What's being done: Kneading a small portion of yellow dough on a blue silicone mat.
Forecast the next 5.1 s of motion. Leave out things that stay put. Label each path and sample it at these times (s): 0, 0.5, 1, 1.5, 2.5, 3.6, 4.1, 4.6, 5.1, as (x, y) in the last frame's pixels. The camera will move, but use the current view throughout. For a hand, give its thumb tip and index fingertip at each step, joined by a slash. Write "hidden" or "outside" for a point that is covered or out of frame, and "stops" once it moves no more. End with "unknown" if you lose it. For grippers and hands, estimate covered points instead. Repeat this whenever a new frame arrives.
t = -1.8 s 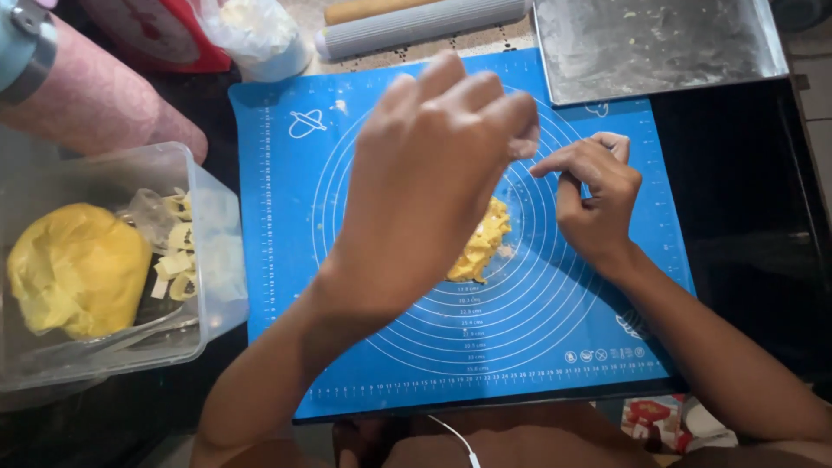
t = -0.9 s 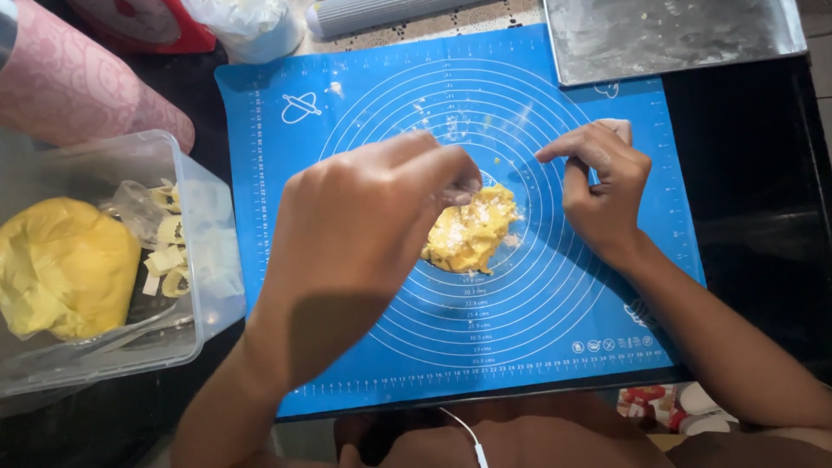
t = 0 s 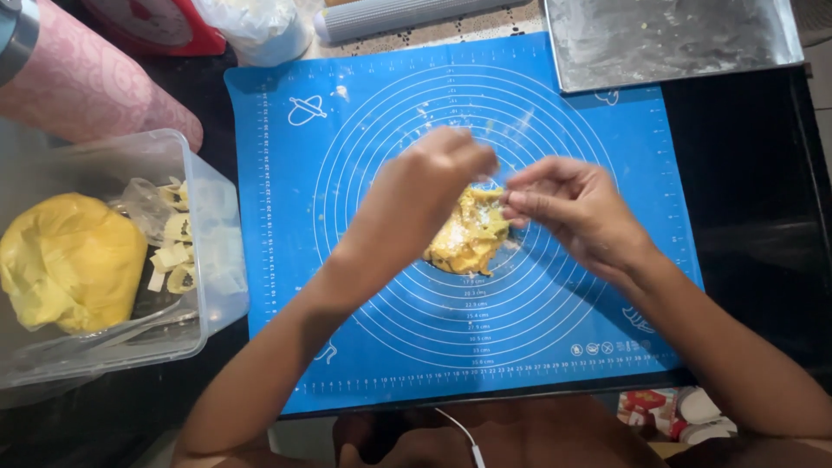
small piece of yellow dough: (468, 234) (453, 237) (451, 235) (460, 247) (434, 243) (453, 233) (431, 230) (421, 245) (440, 235)
left hand: (476, 176)/(490, 172) (434, 201)/(440, 188) (462, 266)/(449, 196) (413, 306)/(463, 254) (400, 195)/(413, 177) (367, 234)/(377, 182) stops
right hand: (513, 200)/(508, 182) (500, 200)/(476, 183) (492, 223)/(469, 202) (567, 299)/(477, 268) (482, 225)/(446, 211) (476, 306)/(451, 260) (422, 289)/(423, 219) (436, 232)/(416, 201) (423, 270)/(419, 230)

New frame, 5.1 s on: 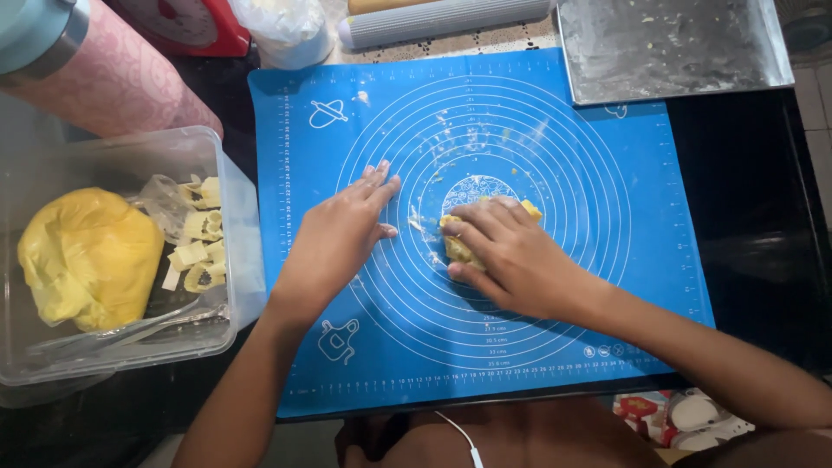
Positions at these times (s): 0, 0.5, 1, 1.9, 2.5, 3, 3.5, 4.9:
small piece of yellow dough: (481, 233) (501, 253) (495, 244) (532, 204) (520, 236) (501, 247) (423, 209) (501, 146)
left hand: (389, 235)/(400, 182) (389, 234)/(400, 183) (390, 234)/(400, 181) (391, 234)/(401, 181) (389, 234)/(400, 181) (390, 233)/(401, 181) (360, 189)/(381, 150) (401, 183)/(402, 128)
right hand: (448, 270)/(443, 231) (489, 301)/(466, 266) (471, 310)/(458, 249) (542, 191)/(526, 164) (504, 215)/(491, 177) (478, 282)/(476, 228) (406, 225)/(415, 198) (495, 131)/(493, 133)

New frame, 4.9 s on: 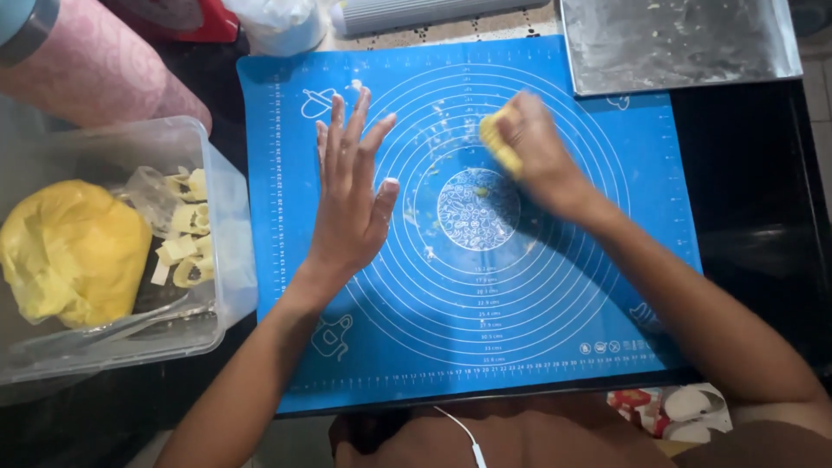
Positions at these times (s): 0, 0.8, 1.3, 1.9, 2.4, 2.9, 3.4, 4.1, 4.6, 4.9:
small piece of yellow dough: (501, 140) (523, 181) (537, 176) (535, 179) (502, 163) (485, 179) (482, 197) (487, 205) (488, 196) (482, 191)
left hand: (397, 180)/(399, 122) (486, 214)/(500, 194) (490, 213)/(490, 185) (484, 211)/(483, 181) (490, 210)/(490, 152) (489, 224)/(493, 171) (477, 253)/(480, 208) (499, 246)/(497, 207) (500, 273)/(481, 225) (505, 266)/(483, 207)
right hand: (496, 126)/(493, 127) (510, 175)/(516, 159) (562, 135)/(545, 128) (546, 157)/(542, 150) (526, 176)/(517, 143) (507, 197)/(502, 175) (507, 228)/(501, 220) (535, 219)/(497, 210) (512, 241)/(492, 234) (518, 223)/(493, 217)

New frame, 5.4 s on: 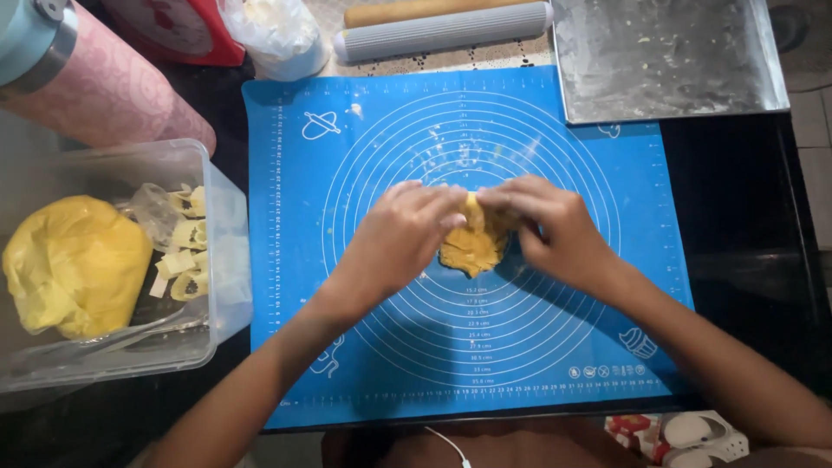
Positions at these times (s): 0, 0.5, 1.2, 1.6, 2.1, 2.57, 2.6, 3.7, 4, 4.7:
small piece of yellow dough: (473, 237) (475, 224) (477, 229) (459, 228) (455, 223) (444, 239) (443, 243) (457, 222) (464, 224) (463, 240)
left hand: (461, 225)/(468, 198) (486, 279)/(474, 233) (438, 227)/(447, 203) (409, 222)/(426, 192) (400, 218)/(415, 193) (378, 204)/(393, 184) (377, 203)/(392, 184) (397, 215)/(417, 199) (388, 214)/(412, 200) (388, 217)/(414, 204)
right hand: (526, 214)/(482, 205) (498, 249)/(477, 243) (568, 218)/(518, 194) (523, 283)/(478, 246) (484, 257)/(460, 237) (441, 232)/(413, 211) (438, 237)/(408, 215) (482, 254)/(450, 236) (507, 208)/(470, 216) (512, 276)/(472, 257)

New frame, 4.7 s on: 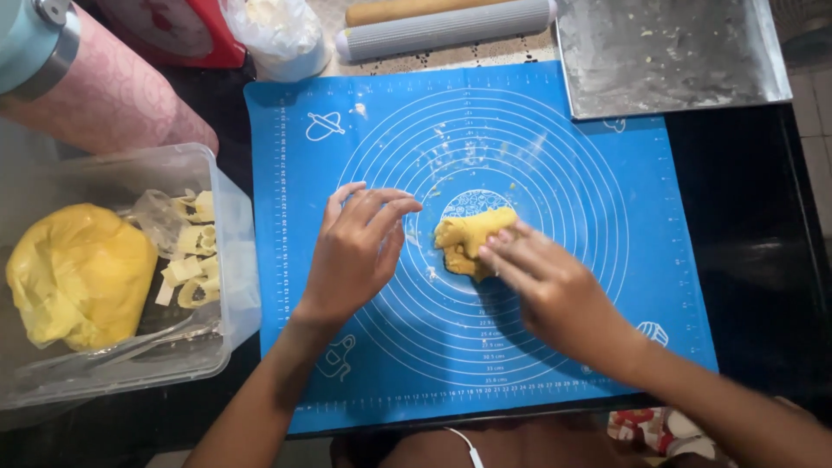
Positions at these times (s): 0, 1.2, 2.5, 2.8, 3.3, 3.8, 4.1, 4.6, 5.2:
small piece of yellow dough: (473, 242) (465, 245) (463, 238) (479, 239) (476, 227) (482, 178) (477, 204) (475, 214) (475, 212)
left hand: (397, 220)/(424, 208) (397, 218)/(421, 209) (403, 226)/(426, 217) (445, 285)/(456, 277) (465, 284)/(473, 268) (464, 238)/(476, 191) (473, 257)/(478, 221) (456, 285)/(462, 250) (461, 246)/(468, 196)
right hand: (524, 277)/(483, 259) (497, 236)/(474, 226) (479, 261)/(481, 258) (550, 264)/(523, 250) (522, 281)/(488, 261) (515, 234)/(478, 199) (499, 244)/(472, 224) (513, 263)/(487, 248) (517, 233)/(475, 204)

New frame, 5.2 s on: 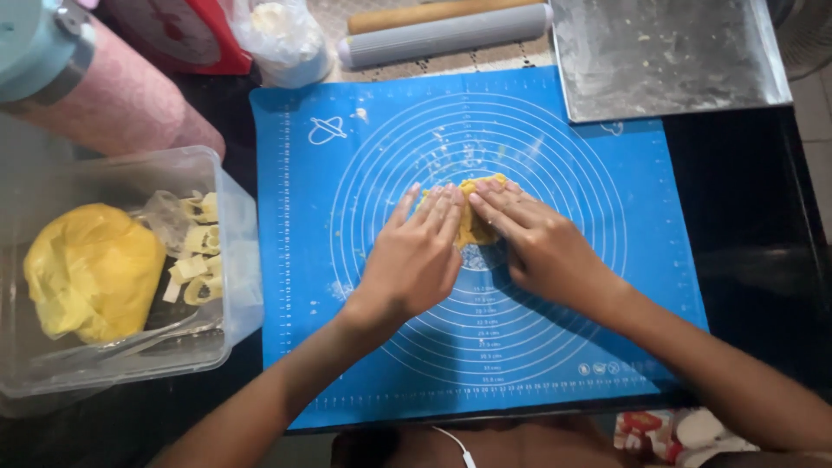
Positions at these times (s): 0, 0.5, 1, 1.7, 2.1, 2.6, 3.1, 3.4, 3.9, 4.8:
small piece of yellow dough: (471, 211) (470, 213) (472, 215) (454, 221) (461, 222) (470, 222) (450, 218) (449, 219) (429, 226) (457, 222)
left hand: (457, 244)/(465, 196) (453, 250)/(454, 201) (405, 201)/(423, 169) (388, 203)/(406, 171) (391, 205)/(409, 174) (384, 200)/(398, 169) (380, 199)/(396, 169) (395, 215)/(411, 181) (362, 203)/(369, 148) (411, 240)/(430, 211)
right hand: (513, 232)/(470, 203) (517, 239)/(482, 219) (569, 203)/(529, 170) (496, 265)/(467, 226) (503, 274)/(481, 241) (549, 270)/(550, 189) (512, 297)/(480, 224) (477, 279)/(452, 218) (439, 210)/(406, 193) (502, 260)/(467, 247)

